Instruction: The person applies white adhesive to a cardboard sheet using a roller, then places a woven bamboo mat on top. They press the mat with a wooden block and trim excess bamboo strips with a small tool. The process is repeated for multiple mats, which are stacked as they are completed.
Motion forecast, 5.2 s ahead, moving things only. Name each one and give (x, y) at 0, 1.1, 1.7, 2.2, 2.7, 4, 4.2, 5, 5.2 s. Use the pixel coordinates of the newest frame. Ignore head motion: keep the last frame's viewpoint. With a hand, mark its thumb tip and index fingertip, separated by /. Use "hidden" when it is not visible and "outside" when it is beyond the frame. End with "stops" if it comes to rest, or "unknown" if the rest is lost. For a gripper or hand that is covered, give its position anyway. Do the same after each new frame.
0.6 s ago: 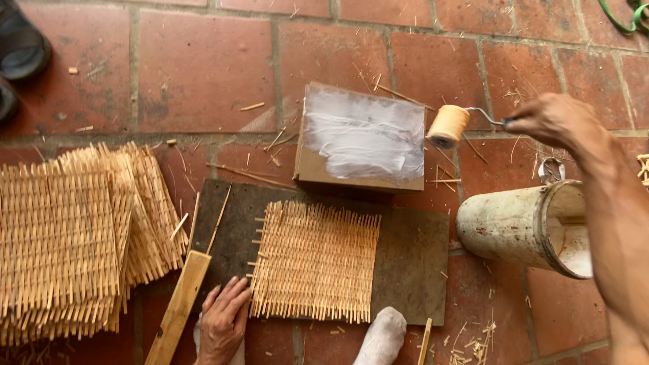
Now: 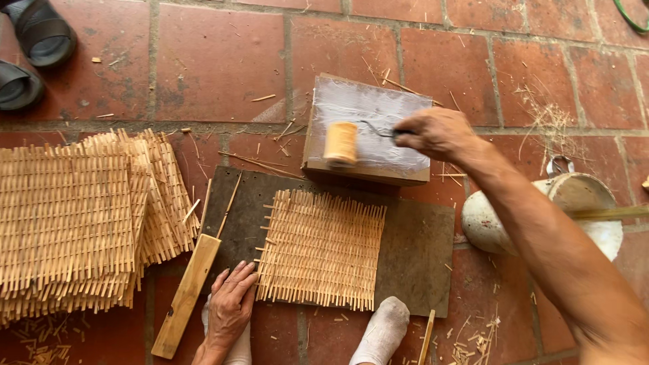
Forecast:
small paint roller with black handle: (343, 143) (439, 168) (424, 132) (379, 132) (338, 76) (357, 187) (372, 160) (402, 169) (408, 109)
left hand: (254, 286)/(256, 276) (258, 283)/(260, 271) (319, 178)/(299, 160) (316, 165)/(307, 160) (282, 302)/(279, 294) (279, 303)/(276, 295) stops
right hand: (400, 144)/(399, 138) (497, 185)/(502, 181) (469, 194)/(461, 192) (414, 186)/(410, 190) (339, 124)/(343, 134) (350, 256)/(350, 254) (368, 218)/(369, 224) (398, 232)/(394, 237) (405, 161)/(405, 173)

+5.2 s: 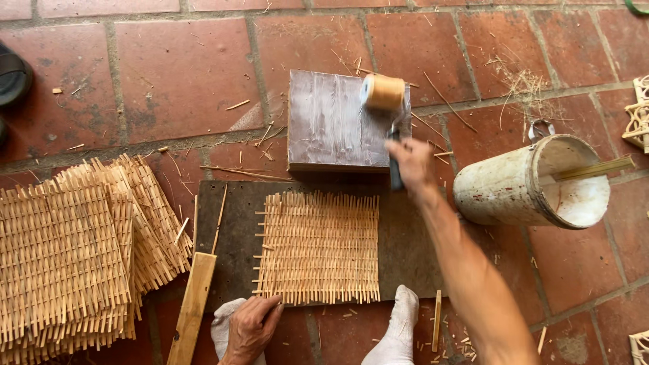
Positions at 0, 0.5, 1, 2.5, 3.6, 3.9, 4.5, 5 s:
small paint roller with black handle: (383, 92) (406, 182) (411, 79) (425, 149) (417, 106) (294, 89) (414, 91) (326, 73)
right hand: (388, 144)/(391, 156) (416, 247)/(413, 245) (419, 134)/(421, 144) (484, 145)/(492, 136) (476, 98)/(485, 97) (350, 83)/(355, 80) (472, 83)/(479, 84) (380, 59)/(390, 61)

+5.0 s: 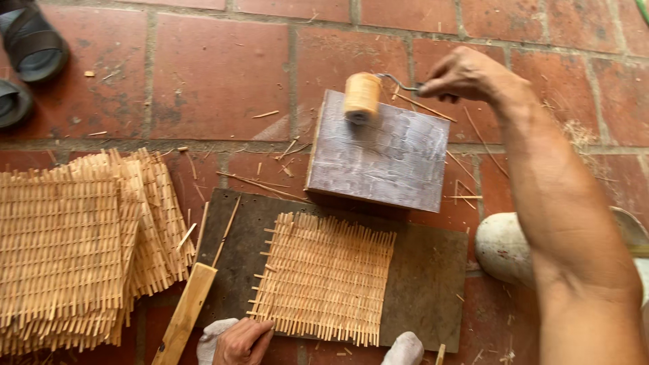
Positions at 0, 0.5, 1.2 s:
small paint roller with black handle: (362, 97) outside (591, 259)
left hand: (268, 332)/(269, 323) (269, 319)/(267, 311) (252, 312)/(249, 303)
right hand: (422, 93)/(432, 96) outside (564, 325)/(581, 320)

